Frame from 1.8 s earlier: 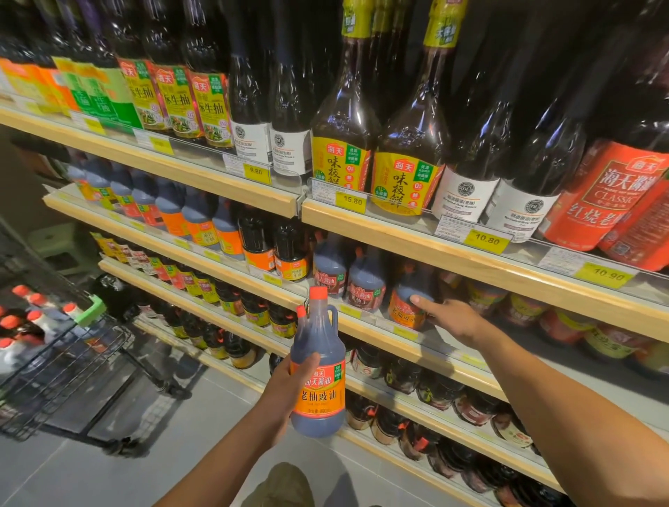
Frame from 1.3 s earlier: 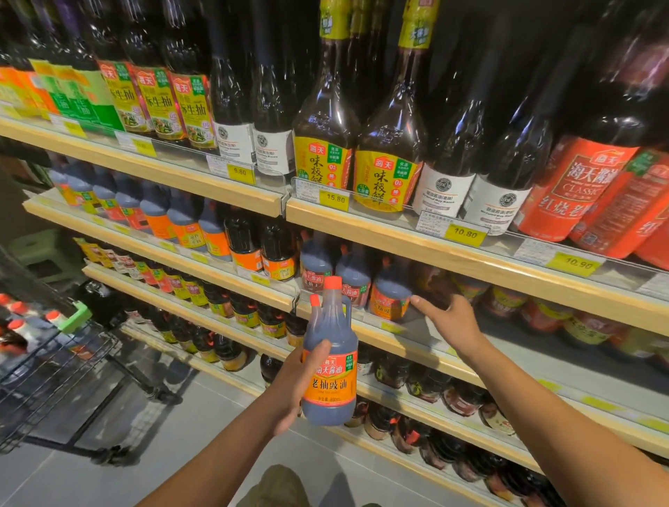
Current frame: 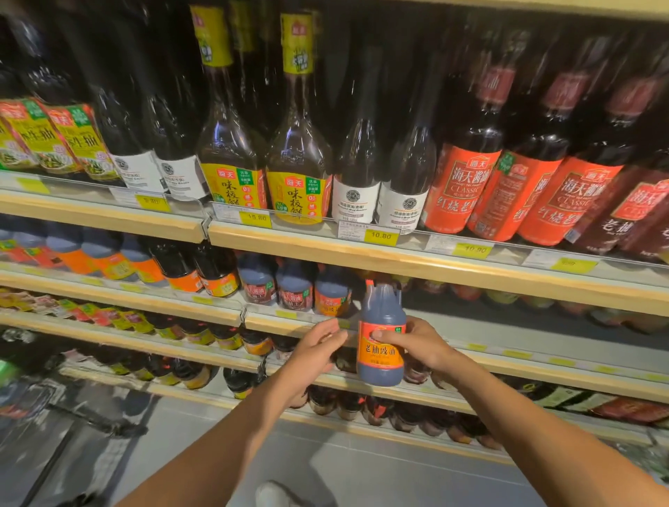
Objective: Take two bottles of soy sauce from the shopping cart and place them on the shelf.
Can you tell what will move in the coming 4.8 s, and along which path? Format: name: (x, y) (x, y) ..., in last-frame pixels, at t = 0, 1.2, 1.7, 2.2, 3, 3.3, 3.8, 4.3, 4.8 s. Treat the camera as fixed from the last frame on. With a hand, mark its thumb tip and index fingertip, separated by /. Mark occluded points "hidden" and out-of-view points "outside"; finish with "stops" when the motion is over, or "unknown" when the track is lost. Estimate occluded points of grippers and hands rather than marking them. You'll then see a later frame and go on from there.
soy sauce jug with orange label: (382, 335) (388, 301) (372, 299) (370, 296) (372, 297) (372, 297) hidden hidden hidden
left hand: (345, 328)/(340, 315) (331, 325)/(325, 305) (318, 336)/(315, 319) (312, 337)/(311, 321) (245, 383)/(226, 338) (102, 446)/(71, 392) outside outside outside
right hand: (370, 337)/(375, 326) (382, 314)/(390, 304) (368, 317)/(375, 302) (369, 317)/(382, 298) (293, 349)/(311, 287) (163, 417)/(165, 330) outside outside outside

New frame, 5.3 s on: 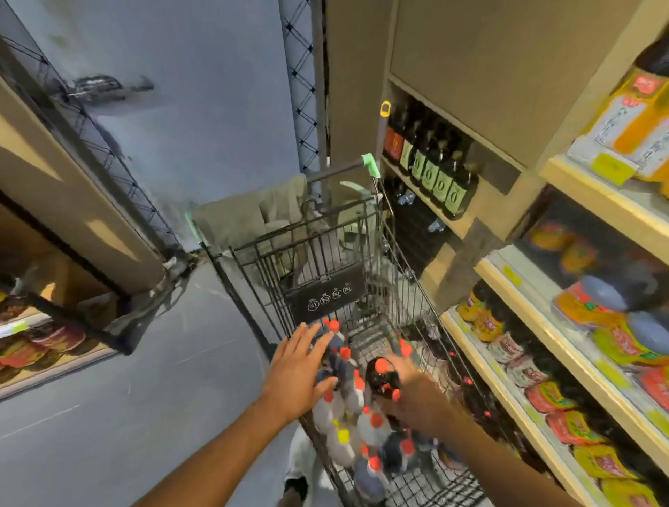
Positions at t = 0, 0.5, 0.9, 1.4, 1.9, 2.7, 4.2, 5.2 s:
red-capped soy sauce jug with brown label: (343, 365) (343, 365) (343, 365) (342, 359) (347, 336) (345, 312) (297, 295) (350, 269)
red-capped soy sauce jug with brown label: (333, 337) (333, 337) (333, 337) (333, 337) (333, 337) hidden (339, 329) (386, 261)
left hand: (337, 374)/(329, 326) (312, 341)/(317, 312) (311, 343)/(318, 324) (310, 346)/(316, 327) (314, 348)/(319, 322) (337, 334)/(351, 301) (300, 302)/(298, 277) (346, 244)/(363, 272)
right hand: (382, 399)/(384, 369) (357, 360)/(359, 360) (343, 351)/(346, 343) (345, 354)/(344, 344) (346, 322)/(353, 324) (342, 279)/(343, 274) (344, 325)/(346, 325) (392, 236)/(396, 229)

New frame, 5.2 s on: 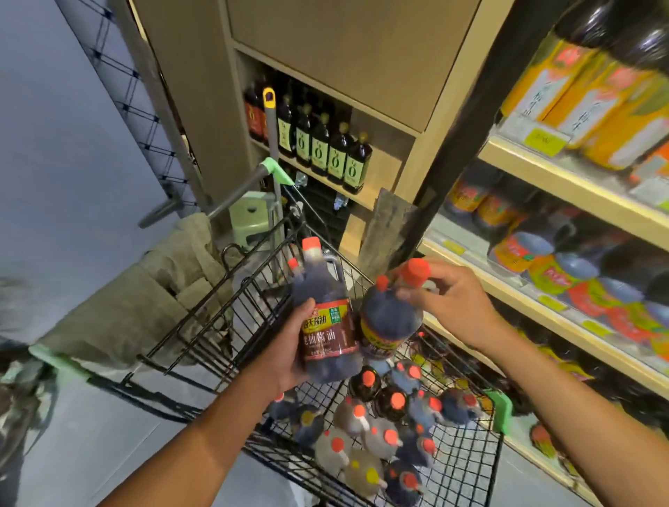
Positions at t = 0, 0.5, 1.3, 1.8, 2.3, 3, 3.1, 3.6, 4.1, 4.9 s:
red-capped soy sauce jug with brown label: (325, 319) (381, 329) (602, 461) outside outside outside outside hidden hidden outside
red-capped soy sauce jug with brown label: (391, 314) (465, 329) outside outside hidden hidden hidden hidden hidden hidden
left hand: (327, 306)/(344, 318) (376, 306)/(402, 326) (640, 452)/(610, 446) outside outside unknown
right hand: (396, 288)/(393, 275) (457, 343)/(472, 244) outside outside unknown

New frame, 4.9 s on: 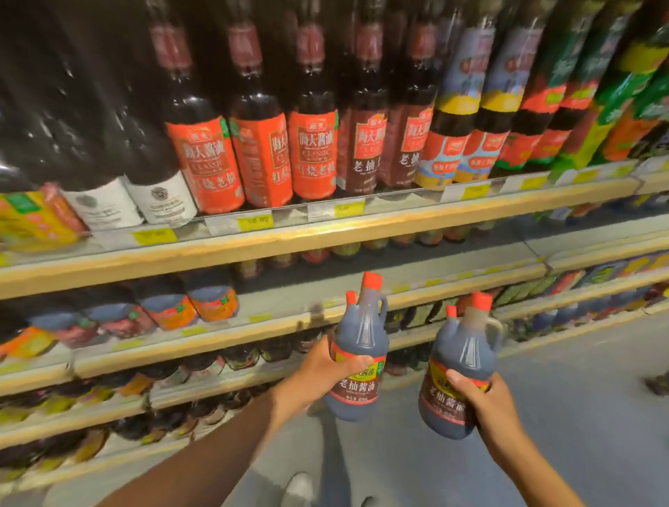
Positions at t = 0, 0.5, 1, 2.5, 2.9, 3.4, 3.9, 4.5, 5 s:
red-capped soy sauce jug with brown label: (359, 353) (289, 383) (256, 394) (249, 363) (230, 371) (220, 372) (265, 348) (310, 333) (305, 295)
red-capped soy sauce jug with brown label: (459, 373) (370, 344) (322, 319) (310, 276) (274, 284) (250, 289) stops
left hand: (374, 362)/(367, 334) (302, 374)/(288, 350) (273, 379)/(255, 352) (260, 358)/(241, 333) (244, 368)/(225, 343) (234, 368)/(217, 347) (275, 343)/(262, 322) (316, 316)/(318, 309) (272, 322)/(265, 309)
right hand: (447, 379)/(449, 354) (361, 343)/(355, 319) (314, 318)/(314, 308) (309, 282)/(320, 278) (273, 289)/(291, 289) (248, 292)/(268, 293) (298, 321)/(292, 302) (305, 339)/(300, 324) (300, 296)/(301, 285)

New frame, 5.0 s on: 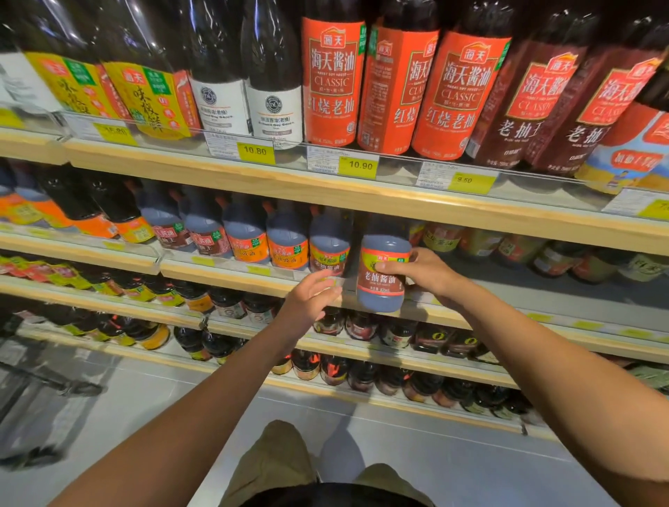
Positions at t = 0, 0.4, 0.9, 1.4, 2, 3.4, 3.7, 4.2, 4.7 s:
red-capped soy sauce jug with brown label: (384, 267) (386, 251) (389, 251) (381, 249) (373, 247) (214, 271) hidden hidden hidden
left hand: (338, 286)/(335, 271) (331, 292)/(324, 266) (330, 289)/(322, 258) (328, 287)/(320, 256) (331, 286)/(320, 254) outside outside outside outside
right hand: (376, 269)/(379, 260) (377, 250)/(392, 251) (382, 273)/(394, 270) (376, 274)/(383, 266) (370, 271)/(378, 257) outside outside outside outside

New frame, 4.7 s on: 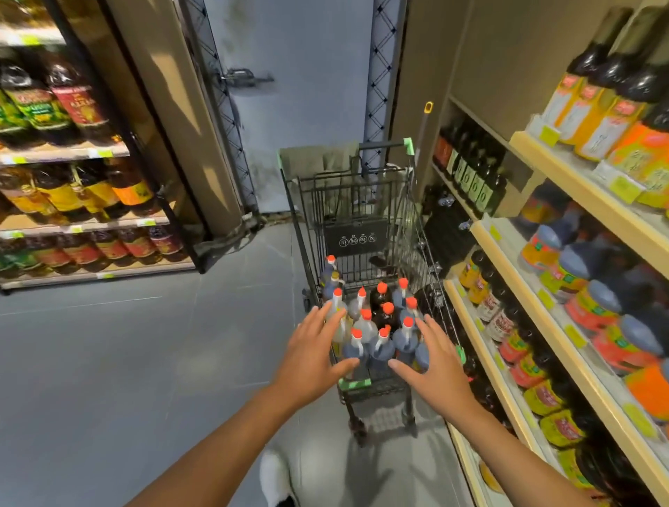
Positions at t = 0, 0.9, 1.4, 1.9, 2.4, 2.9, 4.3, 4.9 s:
yellow-capped soy sauce jug: (334, 285) (334, 285) (334, 285) (333, 286) (336, 282) (353, 238) (332, 219) (332, 218)
left hand: (359, 359)/(342, 305) (326, 242)/(334, 223) (331, 244)/(340, 230) (329, 239)/(337, 232) (329, 223)/(335, 227) (334, 213)/(341, 220) (336, 213)/(332, 203) (336, 212)/(334, 202)
right hand: (389, 358)/(414, 314) (349, 271)/(365, 261) (350, 272)/(350, 274) (334, 273)/(337, 272) (335, 268)/(339, 266) (359, 212)/(361, 217) (330, 261)/(334, 260) (342, 257)/(344, 253)

